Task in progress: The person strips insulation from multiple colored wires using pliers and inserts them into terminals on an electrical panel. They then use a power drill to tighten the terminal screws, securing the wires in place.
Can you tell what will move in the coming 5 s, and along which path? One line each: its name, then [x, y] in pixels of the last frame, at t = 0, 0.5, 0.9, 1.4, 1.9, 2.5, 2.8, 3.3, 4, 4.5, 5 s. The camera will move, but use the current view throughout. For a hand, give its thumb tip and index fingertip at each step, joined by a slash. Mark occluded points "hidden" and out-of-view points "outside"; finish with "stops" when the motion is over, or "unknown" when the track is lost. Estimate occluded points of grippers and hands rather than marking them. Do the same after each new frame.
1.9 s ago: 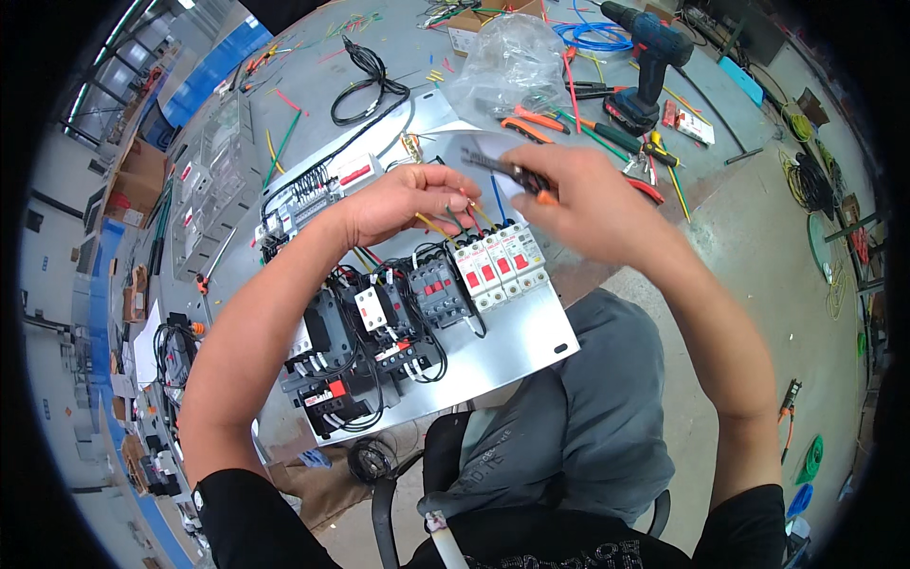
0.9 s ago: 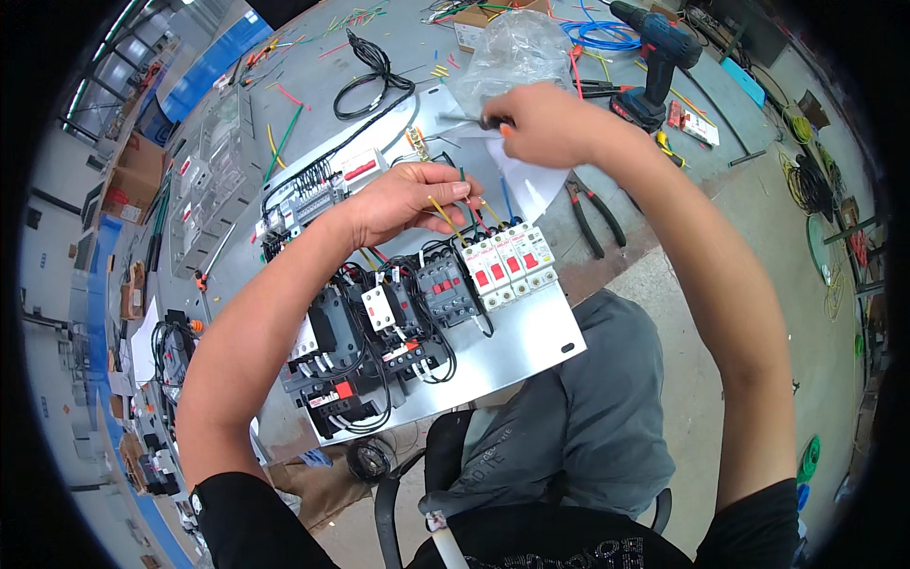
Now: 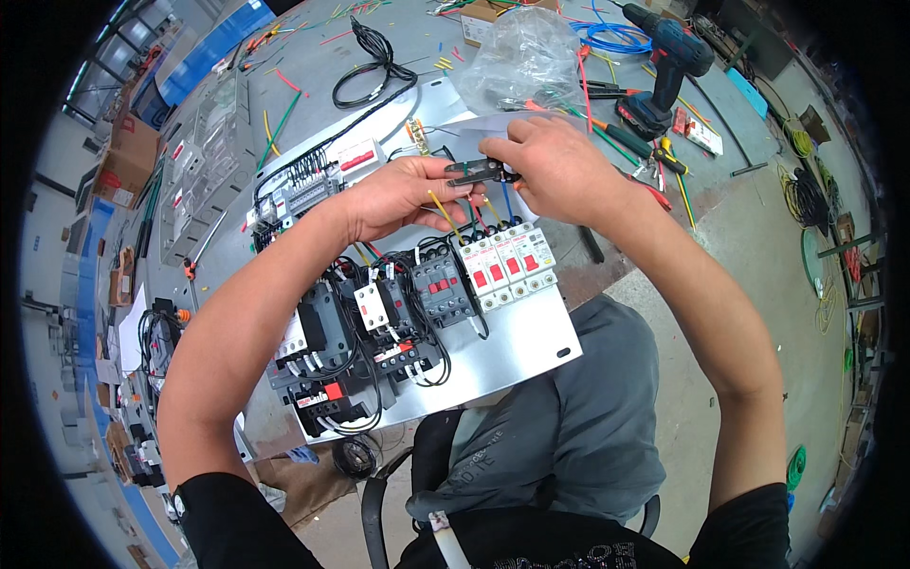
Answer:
orange-handled wire stripper: [498, 169] [496, 171] [497, 171] [497, 171] [543, 109] [562, 90] [496, 71] [475, 138] [482, 165] stops
yellow wire: [445, 213] [445, 213] [445, 213] [445, 213] [445, 213] [441, 208] [449, 204] [450, 195] [455, 201] stops
left hand: [467, 187]/[481, 188] [468, 187]/[481, 189] [469, 187]/[481, 189] [469, 185]/[482, 189] [471, 183]/[481, 190] [446, 209]/[466, 190] [449, 186]/[454, 196] [449, 183]/[463, 195] stops
right hand: [515, 179]/[498, 154] [515, 180]/[501, 156] [521, 181]/[496, 151] [525, 179]/[493, 147] [530, 130]/[520, 99] [532, 121]/[507, 87] [486, 106]/[464, 83] [491, 163]/[476, 144] [505, 169]/[472, 153] [513, 173]/[472, 150] [513, 171]/[475, 150]

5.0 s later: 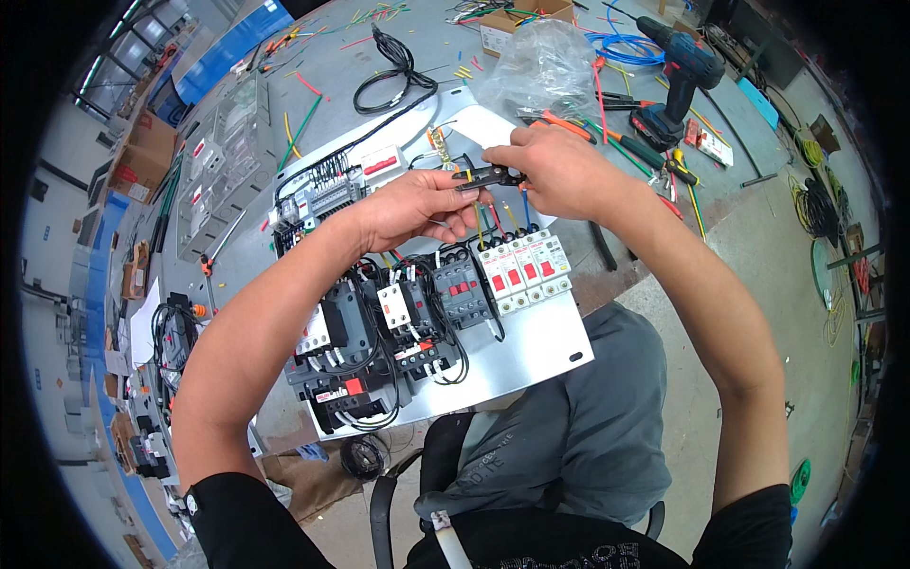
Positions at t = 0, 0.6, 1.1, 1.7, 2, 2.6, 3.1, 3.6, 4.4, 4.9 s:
orange-handled wire stripper: [502, 175] [503, 176] [503, 176] [504, 174] [503, 174] [503, 176] [502, 176] [501, 177] [591, 60] [597, 151]
right hand: [532, 180]/[495, 158] [526, 181]/[501, 163] [530, 178]/[502, 160] [527, 172]/[510, 159] [526, 171]/[509, 159] [529, 177]/[499, 159] [529, 180]/[498, 161] [525, 185]/[500, 165] [570, 72]/[567, 50] [591, 168]/[608, 137]

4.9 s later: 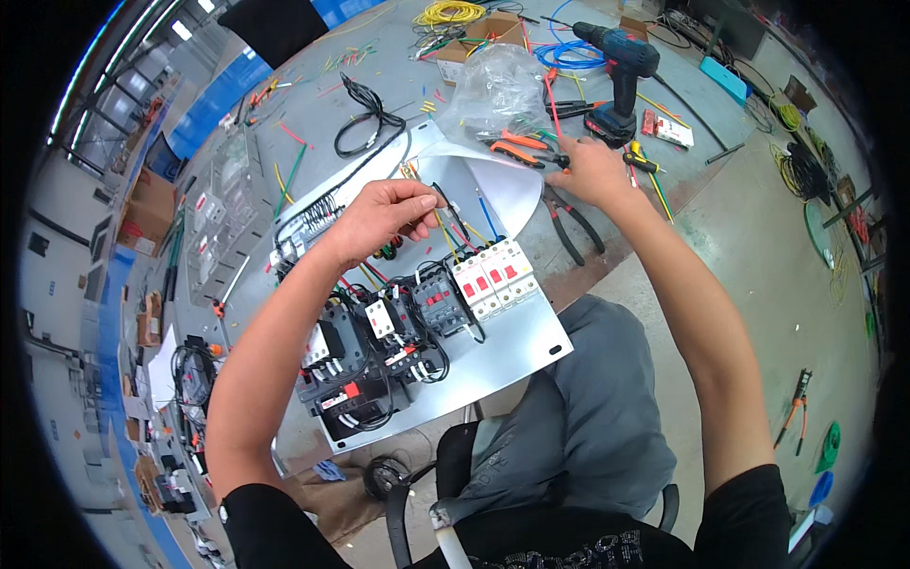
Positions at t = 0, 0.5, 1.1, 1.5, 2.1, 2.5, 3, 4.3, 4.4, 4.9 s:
orange-handled wire stripper: [559, 159] [575, 172] stops
left hand: [432, 197]/[441, 206] [377, 467]/[385, 450] [506, 454]/[504, 445] [528, 384]/[504, 345] [548, 365]/[524, 326] [513, 426]/[507, 407] [442, 499]/[428, 486] [545, 411]/[543, 386] [524, 345]/[516, 315] [470, 194]/[459, 186]
right hand: [552, 176]/[566, 144] [600, 332]/[602, 311] [616, 371]/[623, 353] [643, 288]/[639, 252] [561, 243]/[550, 241] [677, 305]/[671, 306] [636, 393]/[634, 399] [565, 256]/[563, 252] [522, 222]/[517, 212] [493, 229]/[493, 223]

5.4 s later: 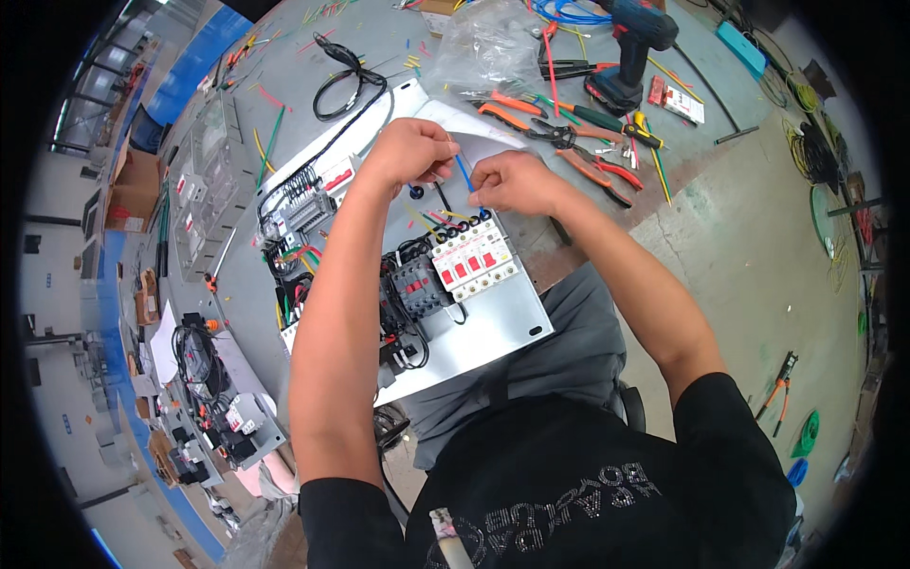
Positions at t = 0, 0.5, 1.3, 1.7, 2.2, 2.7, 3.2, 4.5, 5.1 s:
blue wire: [465, 174] [467, 174] [475, 192] [479, 201] stops
yellow wire: [455, 215] [455, 215] [455, 215] [455, 215] [455, 215] [455, 215] [455, 215] [455, 215] [452, 179]
left hand: [456, 148]/[453, 153] [458, 153]/[454, 156] [461, 170]/[464, 173] [472, 193]/[465, 194] [477, 217]/[468, 198] [481, 217]/[468, 192] [482, 214]/[470, 188] [466, 199]/[456, 193] [447, 153]/[428, 161]

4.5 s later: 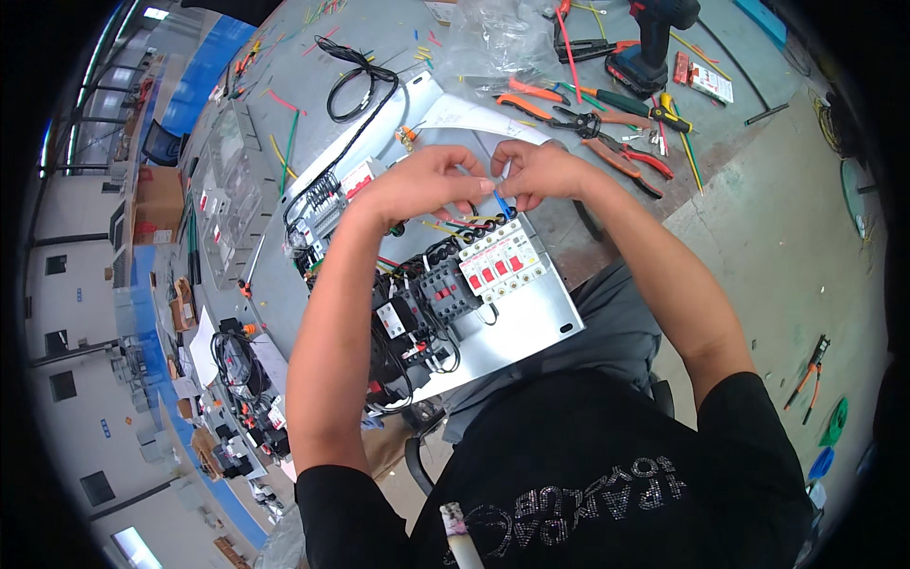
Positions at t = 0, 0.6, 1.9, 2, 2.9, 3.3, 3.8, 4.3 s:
yellow wire: [479, 218] [476, 177] [487, 196] [493, 204] [486, 197] [487, 199] [488, 198] [490, 208]
left hand: [491, 198]/[481, 190] [469, 149]/[450, 159] [489, 176]/[478, 196] [501, 195]/[488, 209] [503, 208]/[496, 215] [501, 213]/[496, 223] [510, 221]/[500, 229] [467, 221]/[453, 214]
right hand: [499, 193]/[497, 177] [496, 211]/[493, 185] [491, 200]/[495, 179] [494, 198]/[495, 178] [494, 197]/[498, 180] [498, 196]/[499, 179] [492, 203]/[496, 182] [493, 222]/[481, 189]

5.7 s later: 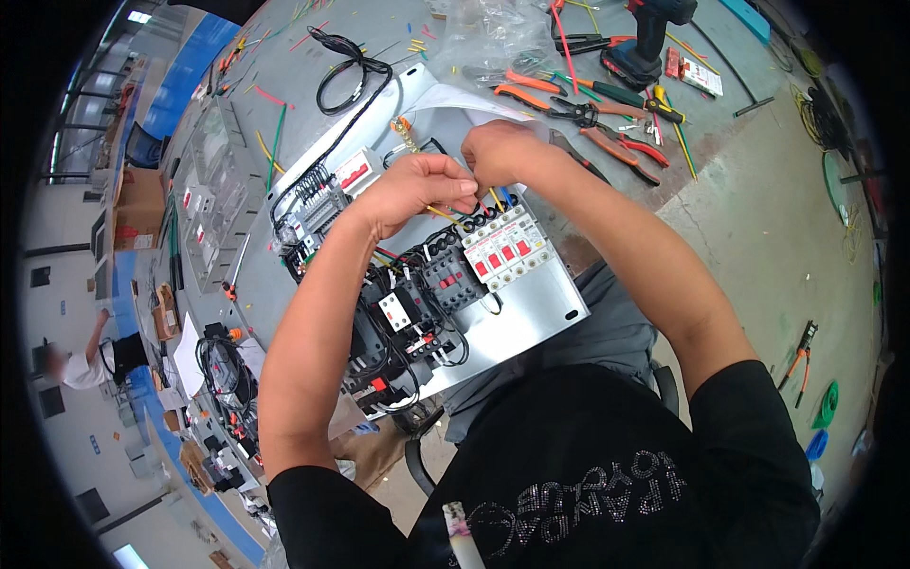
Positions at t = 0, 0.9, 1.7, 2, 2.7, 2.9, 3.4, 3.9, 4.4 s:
green wire: [456, 213] [456, 213] [456, 213] [456, 213] [456, 213] [456, 213] [456, 213] [456, 189] [451, 180]
left hand: [472, 186]/[470, 190] [488, 209]/[479, 215] [482, 241]/[451, 204] [487, 294]/[466, 235] [497, 292]/[474, 232] [496, 293]/[472, 232] [444, 218]/[427, 186] [446, 172]/[444, 175] [439, 160]/[438, 168]
right hand: [483, 199]/[484, 171] [481, 193]/[485, 172] [516, 214]/[496, 164] [540, 276]/[518, 199] [544, 274]/[519, 199] [542, 275]/[519, 199] [486, 210]/[469, 182] [473, 203]/[468, 178] [472, 202]/[468, 182]

